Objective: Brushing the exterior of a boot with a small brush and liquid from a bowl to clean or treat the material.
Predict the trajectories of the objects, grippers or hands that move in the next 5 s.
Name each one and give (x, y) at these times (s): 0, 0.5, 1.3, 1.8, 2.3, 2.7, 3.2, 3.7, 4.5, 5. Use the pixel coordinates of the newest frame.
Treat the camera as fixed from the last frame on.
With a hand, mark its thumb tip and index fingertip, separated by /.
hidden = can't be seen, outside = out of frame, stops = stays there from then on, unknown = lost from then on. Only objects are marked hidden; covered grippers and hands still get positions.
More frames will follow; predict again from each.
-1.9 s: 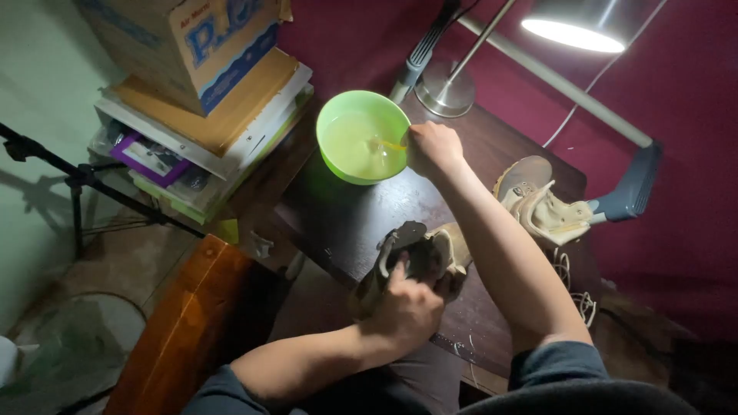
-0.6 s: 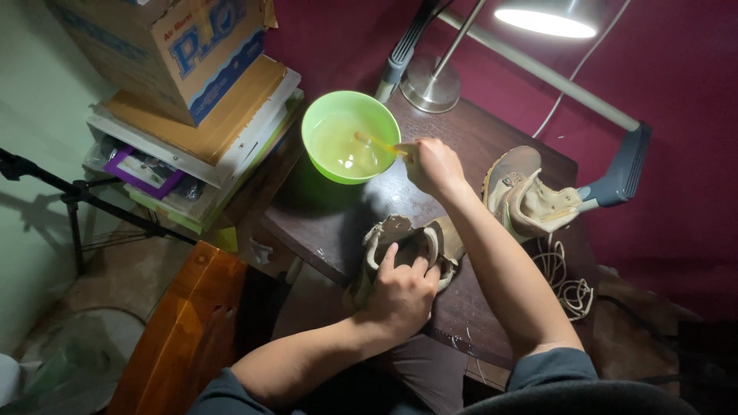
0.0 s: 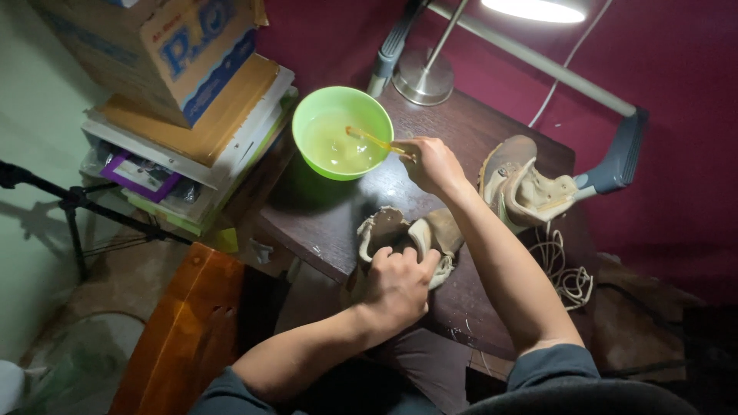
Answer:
tan unlaced boot: (413, 242) (409, 246) (406, 249) (407, 240) (406, 238) (404, 237) (403, 235) (402, 231) (403, 228) (401, 235)
yellow toothbrush: (382, 143) (389, 136) (418, 148) (440, 237) (440, 233) (439, 227) (440, 249) (440, 253) (439, 211) (435, 218)
left hand: (416, 284)/(425, 266) (420, 282)/(424, 280) (407, 284)/(417, 280) (401, 291)/(403, 276) (406, 285)/(403, 280) (404, 285)/(403, 278) (407, 283)/(406, 273) (409, 281)/(407, 268) (415, 282)/(411, 272) (400, 277)/(411, 275)
right hand: (403, 158)/(393, 146) (410, 156)/(400, 138) (435, 172)/(422, 156) (472, 279)/(456, 243) (466, 277)/(453, 240) (470, 271)/(450, 234) (474, 296)/(455, 258) (465, 301)/(454, 264) (457, 262)/(449, 225) (475, 238)/(446, 220)

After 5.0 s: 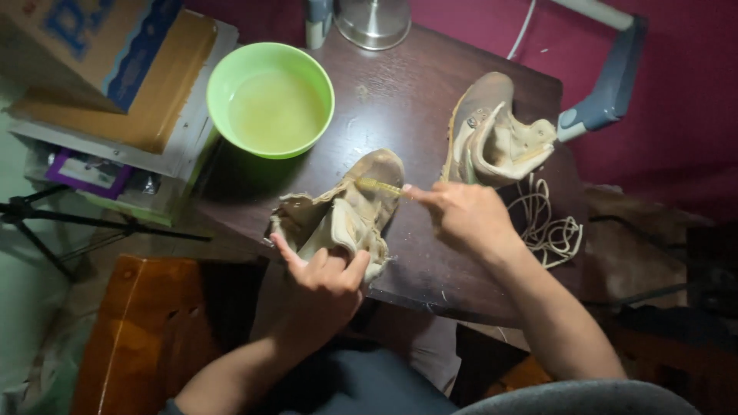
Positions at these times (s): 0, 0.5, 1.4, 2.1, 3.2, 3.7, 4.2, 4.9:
tan unlaced boot: (345, 219) (343, 222) (358, 227) (352, 230) (354, 237) stops
yellow toothbrush: (390, 189) (395, 209) (389, 241) (401, 240) (413, 229) (398, 254) (416, 256) (407, 237)
left hand: (349, 266)/(361, 262) (352, 258)/(345, 268) (351, 267)/(339, 269) (349, 266)/(346, 270) (344, 280)/(325, 284) (348, 264)/(333, 277) (355, 280)/(337, 283) (355, 289)/(337, 288)
right hand: (436, 206)/(403, 189) (456, 243)/(420, 216) (426, 301)/(406, 256) (448, 258)/(419, 249) (450, 244)/(420, 232) (451, 272)/(417, 257) (465, 307)/(434, 263) (433, 297)/(421, 248)

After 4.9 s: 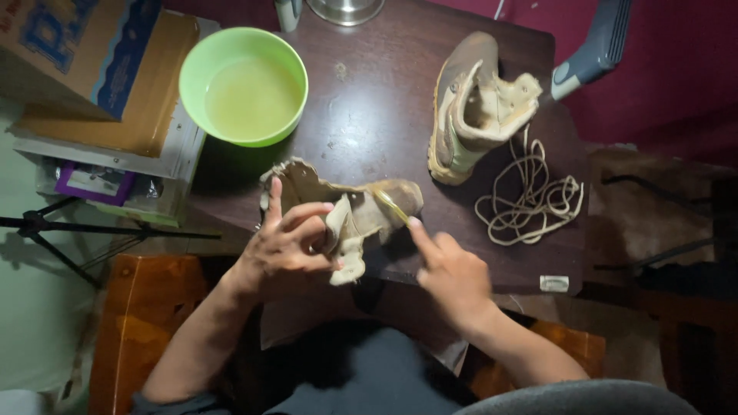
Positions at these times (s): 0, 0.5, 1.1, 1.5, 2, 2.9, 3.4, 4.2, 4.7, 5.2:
yellow toothbrush: (399, 212) (388, 227) (409, 218) (403, 207) (398, 228) (394, 193) (387, 203) (418, 207) (401, 185) (409, 195)
left hand: (344, 264)/(327, 265) (339, 261)/(330, 261) (343, 265)/(330, 265) (346, 261)/(334, 262) (345, 261)/(335, 262) (353, 256)/(339, 257) (348, 242)/(330, 252) (346, 233)/(329, 250) (347, 230)/(330, 245) (348, 230)/(329, 243)
right hand: (430, 270)/(413, 222) (420, 284)/(401, 238) (447, 276)/(426, 231) (436, 266)/(418, 219) (436, 285)/(415, 243) (419, 249)/(403, 205) (412, 253)/(397, 215) (451, 258)/(434, 223) (434, 232)/(413, 197) (441, 248)/(422, 209)

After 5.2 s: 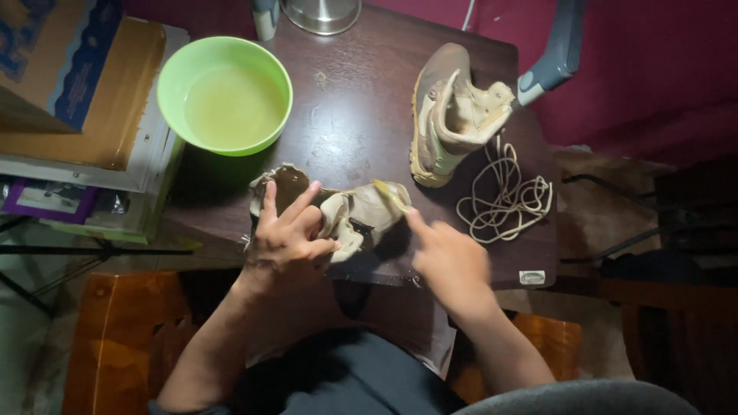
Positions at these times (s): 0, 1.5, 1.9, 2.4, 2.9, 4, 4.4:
tan unlaced boot: (332, 213) (338, 209) (338, 208) (338, 207) (339, 201) (332, 204) (325, 200)
yellow toothbrush: (397, 201) (406, 186) (405, 181) (413, 196) (407, 199) (377, 233) (369, 233)
left hand: (341, 238)/(323, 252) (337, 246)/(334, 251) (339, 247)/(332, 251) (343, 245)/(335, 249) (341, 243)/(339, 243) (327, 219)/(302, 216) (317, 206)/(295, 202)
right hand: (429, 251)/(409, 214) (437, 224)/(416, 200) (437, 200)/(415, 196) (431, 237)/(424, 211) (413, 245)/(414, 217) (394, 282)/(389, 249) (389, 287)/(381, 256)

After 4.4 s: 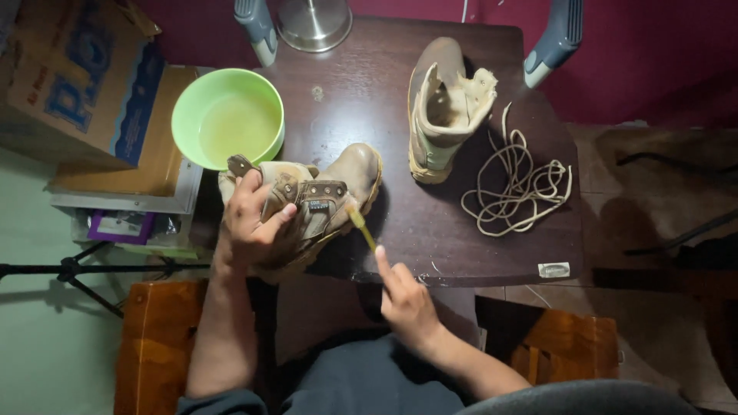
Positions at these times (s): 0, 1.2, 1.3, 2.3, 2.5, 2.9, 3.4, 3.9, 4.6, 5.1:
yellow toothbrush: (366, 232) (350, 214) (362, 208) (349, 239) (374, 195) (383, 171) (372, 156) (372, 161) (381, 200) (384, 198)
left hand: (300, 208)/(282, 206) (297, 214)/(283, 210) (301, 215)/(284, 213) (282, 201)/(268, 205) (281, 198)/(266, 202) (282, 198)/(265, 196) (294, 206)/(274, 210) (289, 204)/(274, 209) (314, 219)/(297, 216) (336, 236)/(317, 241)
right hand: (390, 284)/(377, 253) (371, 271)/(359, 236) (381, 265)/(370, 228) (388, 279)/(364, 251) (407, 239)/(388, 210) (414, 210)/(394, 184) (387, 202)/(380, 172) (390, 212)/(382, 181) (392, 251)/(388, 221) (397, 248)/(391, 219)

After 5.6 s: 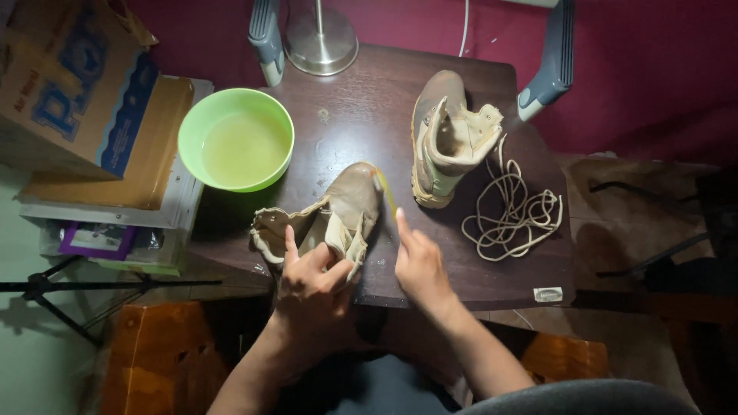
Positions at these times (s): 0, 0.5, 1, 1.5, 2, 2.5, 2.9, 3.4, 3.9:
yellow toothbrush: (390, 197) (373, 184) (372, 168) (361, 211) (373, 218) (403, 204) (395, 217) (401, 198) (374, 208)
left hand: (356, 272)/(345, 280) (341, 273)/(339, 286) (337, 267)/(332, 284) (338, 269)/(332, 284) (342, 267)/(327, 288) (334, 282)/(330, 290) (343, 281)/(326, 290) (339, 270)/(327, 285) (335, 275)/(328, 289)
right hand: (406, 245)/(398, 212) (408, 224)/(382, 195) (406, 207)/(385, 176) (411, 234)/(379, 212) (434, 238)/(394, 219) (461, 245)/(422, 208) (441, 261)/(410, 224) (443, 240)/(414, 207) (416, 247)/(387, 218)

